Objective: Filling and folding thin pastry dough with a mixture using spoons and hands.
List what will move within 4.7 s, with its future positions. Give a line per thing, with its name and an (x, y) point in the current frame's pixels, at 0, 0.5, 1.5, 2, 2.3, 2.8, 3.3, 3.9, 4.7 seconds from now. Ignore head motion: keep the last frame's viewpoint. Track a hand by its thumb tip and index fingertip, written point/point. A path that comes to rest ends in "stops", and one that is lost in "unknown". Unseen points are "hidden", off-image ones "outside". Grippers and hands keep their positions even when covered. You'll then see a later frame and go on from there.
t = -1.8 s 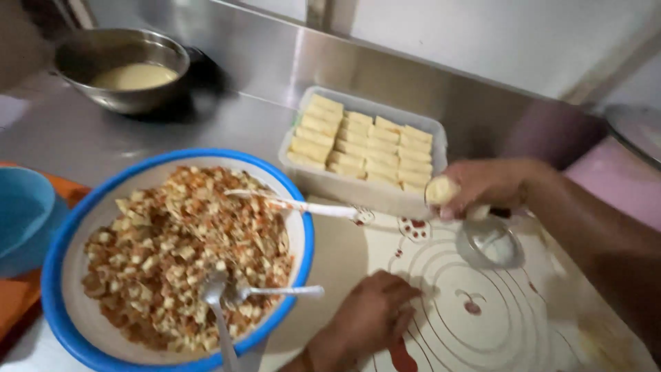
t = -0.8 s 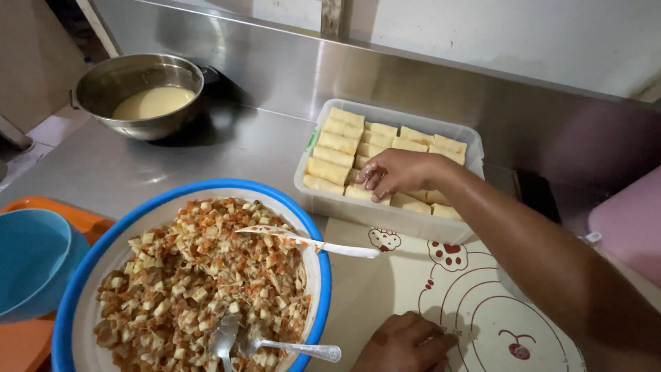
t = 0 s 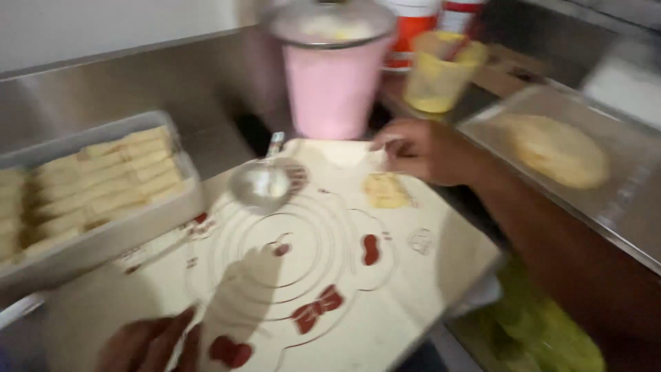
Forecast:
left hand: (192, 325)/(192, 308) (397, 229)/(404, 210) (568, 165)/(590, 157) (573, 170)/(591, 161) (572, 162)/(588, 161) (563, 161)/(580, 167) (560, 163)/(566, 166) (584, 152)/(602, 152) (593, 161)/(595, 163)
right hand: (385, 167)/(375, 152) outside outside/(654, 238) outside/(658, 240) outside/(658, 242) (658, 234)/(650, 240) stops

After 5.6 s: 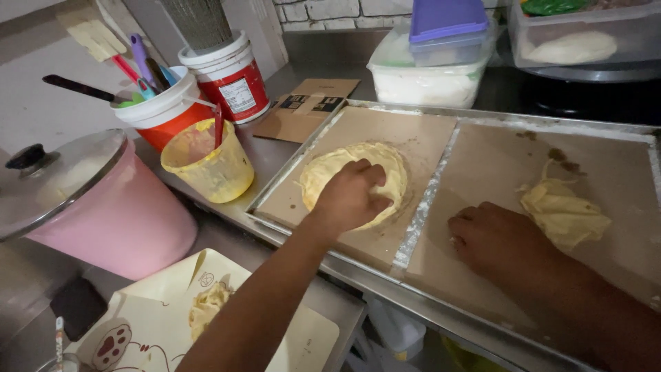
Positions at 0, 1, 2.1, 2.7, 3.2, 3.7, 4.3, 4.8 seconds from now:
thin round pastry wrapper: (349, 181) (349, 181) (349, 181) (349, 181) (349, 181) (386, 175) (385, 176) (443, 176)
left hand: (387, 203)/(379, 186) (404, 196)/(410, 182) (356, 149)/(360, 140) (336, 139)/(339, 137) (349, 153)/(346, 149) (361, 153)/(353, 147) (363, 138)/(360, 135) (369, 154)/(382, 140)

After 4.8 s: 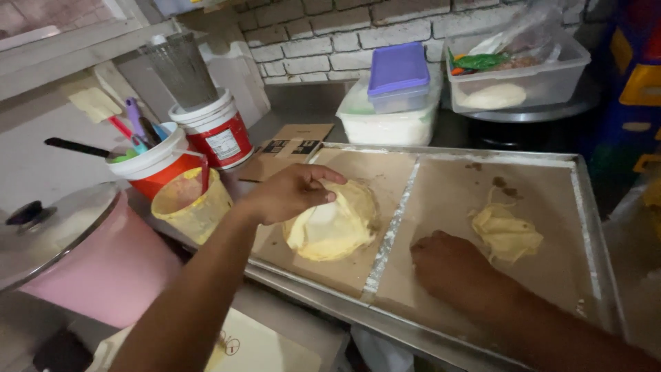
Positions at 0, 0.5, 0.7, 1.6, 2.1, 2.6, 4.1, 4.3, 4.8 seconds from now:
thin round pastry wrapper: (330, 219) outside outside outside outside outside outside outside outside
left hand: (333, 195)/(344, 183) (33, 349)/(116, 285) outside outside outside outside outside outside outside
right hand: (431, 271)/(429, 275) (364, 308)/(373, 306) (387, 283)/(384, 262) outside outside outside outside outside outside

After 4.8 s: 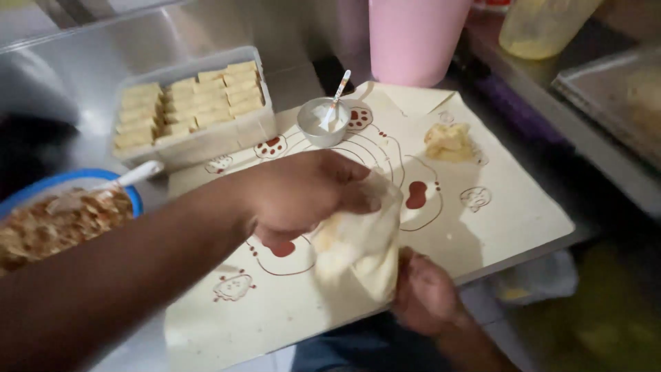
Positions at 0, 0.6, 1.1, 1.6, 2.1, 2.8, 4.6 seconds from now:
thin round pastry wrapper: (359, 246) (330, 301) (347, 255) (320, 172) (333, 242) (331, 238) (322, 251)
left hand: (377, 199)/(366, 219) (322, 278)/(343, 280) (281, 260)/(264, 283) (265, 193)/(273, 198) (292, 294)/(309, 272) (321, 273)/(321, 269) (249, 279)/(250, 268)
right hand: (381, 264)/(361, 251) (414, 268)/(329, 259) (400, 241)/(387, 239) (355, 166)/(342, 161) (380, 265)/(354, 264) (350, 270)/(353, 267) (312, 306)/(294, 293)

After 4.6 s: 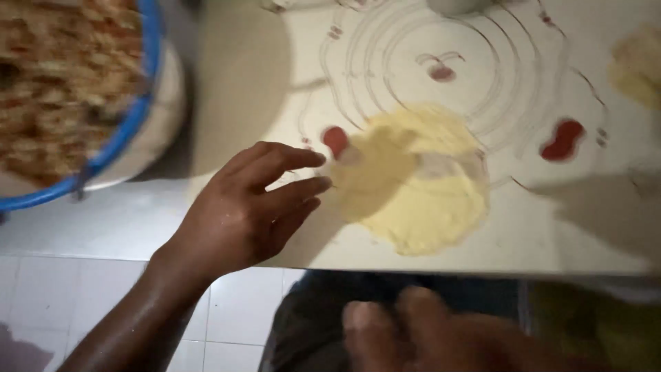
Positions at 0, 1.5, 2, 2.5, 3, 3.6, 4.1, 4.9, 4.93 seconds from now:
metal spoon: hidden outside outside outside (46, 17) (339, 219) (385, 239) (389, 249) (391, 249)
metal fork: hidden (113, 72) (132, 102) (110, 76) (431, 99) (437, 205) (438, 204) (455, 198) (457, 196)
left hand: (321, 199)/(325, 184) outside outside outside outside (312, 290)/(328, 270) (387, 307)/(382, 302) (391, 311)/(396, 308) (391, 316)/(395, 314)
right hand: (454, 315)/(416, 273) (119, 56)/(138, 68) (126, 103)/(142, 106) (106, 60)/(113, 67) (453, 96)/(434, 100) (474, 229)/(459, 211) (483, 227)/(466, 209) (508, 229)/(492, 209) (512, 227)/(496, 208)

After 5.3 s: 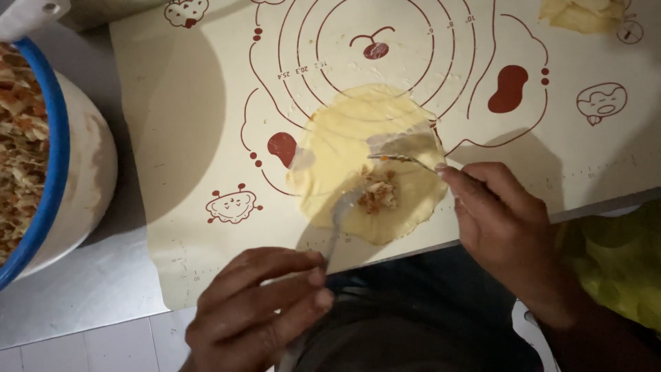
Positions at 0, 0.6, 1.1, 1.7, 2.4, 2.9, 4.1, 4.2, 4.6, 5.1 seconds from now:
metal spoon: (334, 236) (312, 201) (322, 211) (326, 226) (248, 142) hidden (231, 114) (205, 99) (280, 184) (351, 224)
metal fork: (418, 163) (426, 195) (405, 208) (427, 188) (537, 51) (46, 150) (91, 89) (339, 110) (444, 171) (412, 181)
left hand: (318, 320)/(331, 295) (270, 251)/(269, 247) (299, 251)/(304, 244) (297, 276)/(304, 263) (216, 148)/(234, 153) (214, 129)/(225, 149) (195, 112)/(219, 106) (172, 111)/(193, 115) (247, 266)/(253, 239) (311, 294)/(340, 287)
right hand: (464, 188)/(444, 168) (480, 212)/(460, 198) (449, 220)/(430, 211) (481, 206)/(461, 194) (502, 128)/(489, 103) (112, 116)/(34, 132) (80, 44)/(92, 60) (373, 58)/(347, 76) (503, 197)/(470, 172) (457, 201)/(436, 180)

